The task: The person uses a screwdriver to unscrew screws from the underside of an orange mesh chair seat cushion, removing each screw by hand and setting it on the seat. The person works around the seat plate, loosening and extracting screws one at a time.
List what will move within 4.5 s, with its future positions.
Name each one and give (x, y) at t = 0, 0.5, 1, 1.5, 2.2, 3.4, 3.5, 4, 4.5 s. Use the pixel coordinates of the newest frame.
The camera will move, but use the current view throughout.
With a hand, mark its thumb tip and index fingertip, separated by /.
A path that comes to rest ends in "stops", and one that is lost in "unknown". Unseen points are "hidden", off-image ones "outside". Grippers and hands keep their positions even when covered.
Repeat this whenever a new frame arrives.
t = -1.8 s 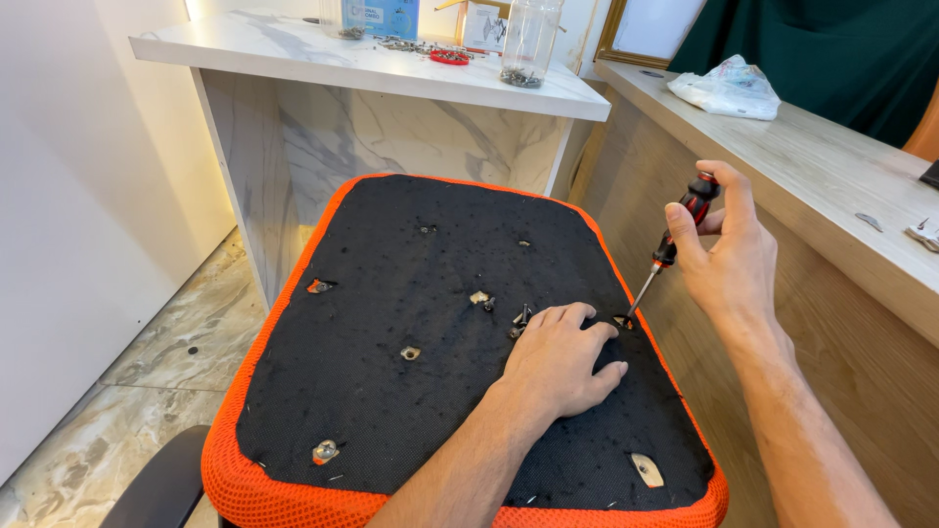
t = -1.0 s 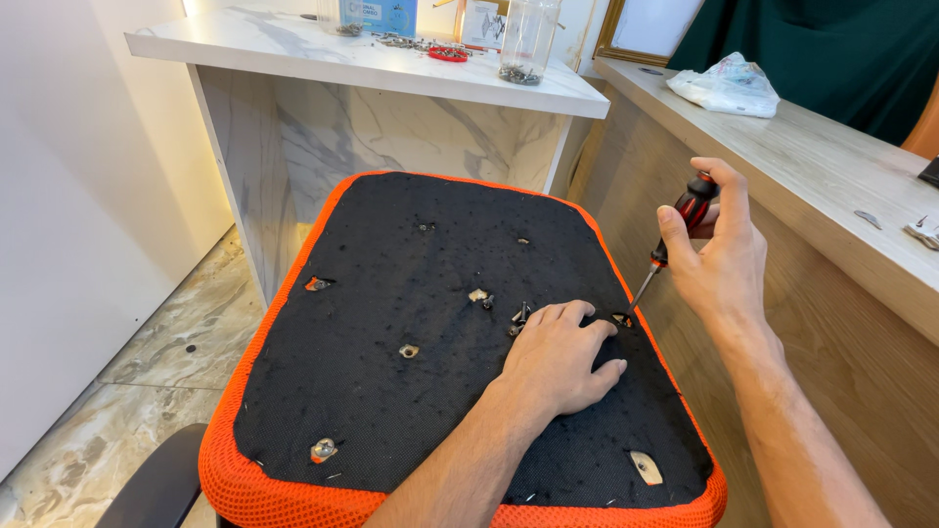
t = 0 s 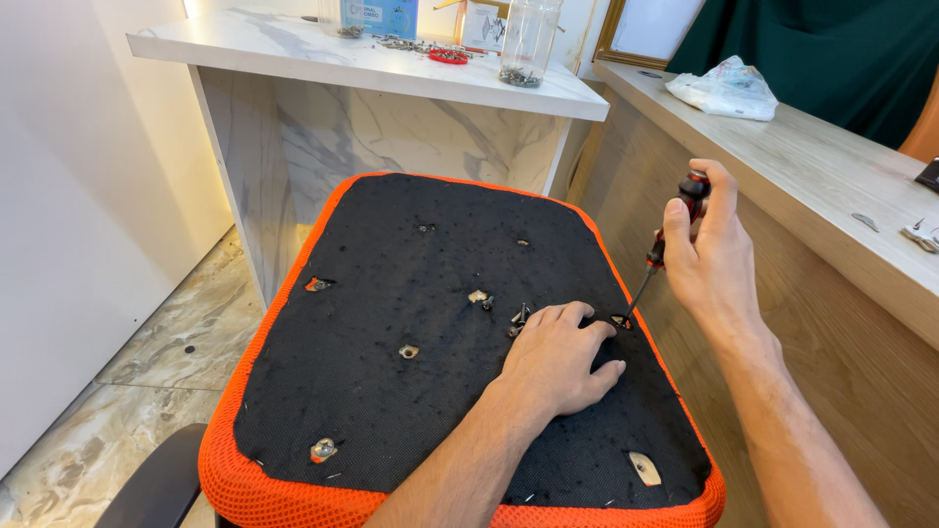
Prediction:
red and black screwdriver: (660, 246) (656, 247) (672, 242) (667, 243) (667, 223) (668, 245) (666, 244) (673, 245) (676, 245)
right hand: (671, 202)/(696, 161) (662, 210)/(686, 157) (678, 215)/(705, 162) (665, 228)/(702, 167) (649, 224)/(684, 164) (669, 206)/(696, 178) (676, 197)/(686, 163) (688, 205)/(702, 170) (685, 208)/(698, 170)

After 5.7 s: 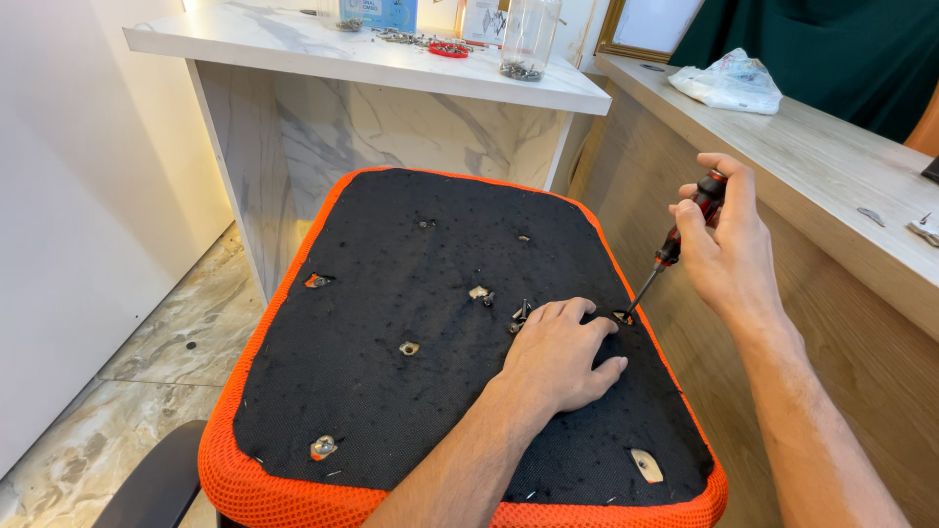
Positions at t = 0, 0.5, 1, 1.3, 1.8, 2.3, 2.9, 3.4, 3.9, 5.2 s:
right hand: (682, 199)/(702, 152) (679, 197)/(686, 153) (681, 203)/(698, 155) (675, 207)/(705, 170) (681, 202)/(714, 155) (684, 204)/(703, 153) (677, 205)/(693, 163) (682, 204)/(694, 169) (663, 206)/(676, 169) (694, 204)/(711, 163)

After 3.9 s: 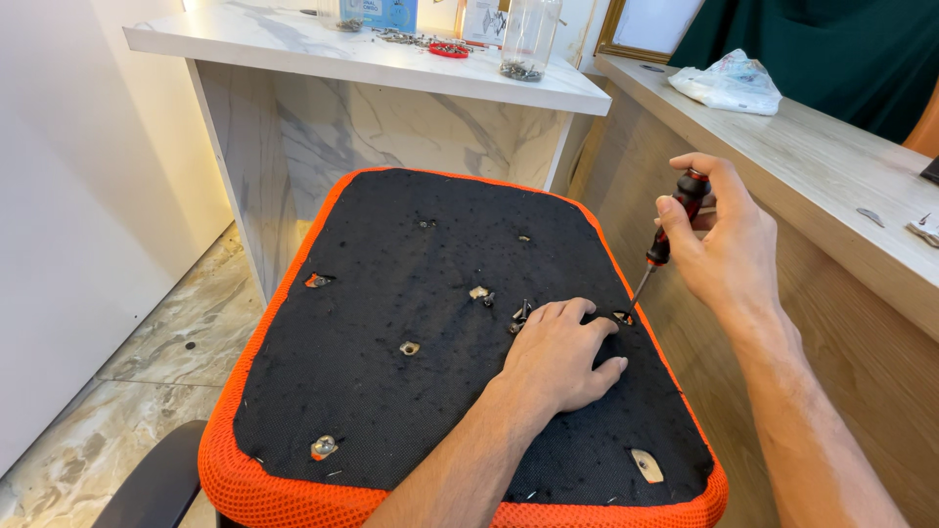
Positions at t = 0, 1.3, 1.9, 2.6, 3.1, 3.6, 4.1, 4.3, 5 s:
red and black screwdriver: (662, 241) (688, 240) (697, 246) (695, 255) (701, 258) (680, 248) stops
right hand: (666, 205)/(679, 169) (696, 203)/(714, 162) (762, 184)/(738, 179) (776, 203)/(721, 211) (782, 233)/(713, 232) (722, 226)/(691, 223) (723, 234)/(678, 232) (737, 229)/(676, 233) (723, 231)/(677, 230)

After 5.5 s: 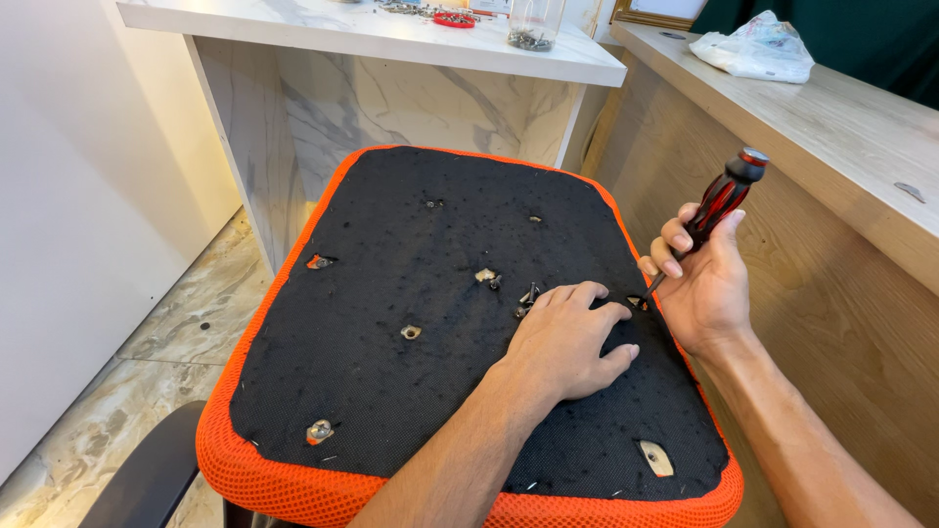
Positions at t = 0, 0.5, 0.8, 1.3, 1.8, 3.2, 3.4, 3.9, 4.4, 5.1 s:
red and black screwdriver: (698, 230) (697, 229) (701, 230) (681, 230) (678, 230) (698, 232) (688, 235) (691, 234) stops
right hand: (746, 204)/(686, 213) (739, 213)/(684, 211) (748, 206)/(683, 222) (732, 212)/(674, 216) (707, 216)/(679, 229) (743, 216)/(684, 217) (741, 216)/(680, 218) (744, 218)/(692, 231) (741, 221)/(697, 226) (750, 215)/(685, 219)

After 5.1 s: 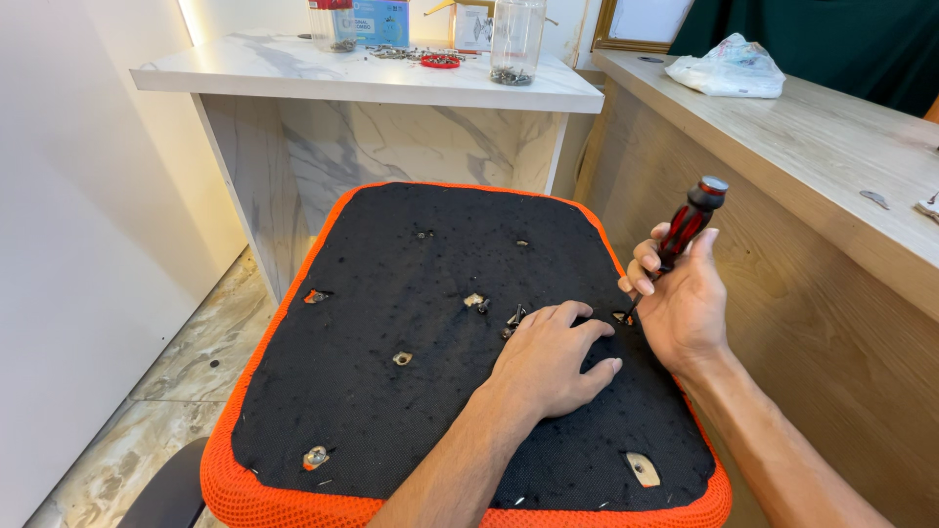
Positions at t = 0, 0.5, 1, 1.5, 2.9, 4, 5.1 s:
right hand: (718, 228)/(658, 235) (693, 234)/(670, 246) (715, 230)/(662, 234) (724, 219)/(664, 237) (665, 239)/(658, 246) (728, 225)/(675, 233) (713, 232)/(665, 237)

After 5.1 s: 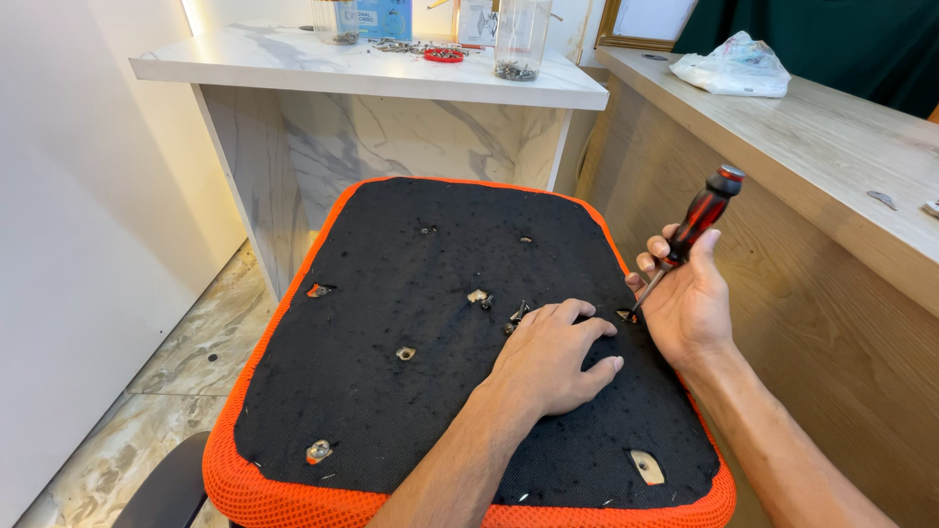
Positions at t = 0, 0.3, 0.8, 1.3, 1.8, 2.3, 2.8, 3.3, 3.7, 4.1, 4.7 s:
right hand: (720, 229)/(671, 234) (714, 231)/(680, 240) (713, 227)/(660, 234) (715, 223)/(659, 234) (733, 227)/(680, 237) (718, 231)/(690, 236) (702, 231)/(662, 232) (708, 225)/(654, 235) (705, 224)/(648, 236) (708, 221)/(652, 236) (703, 230)/(663, 233)

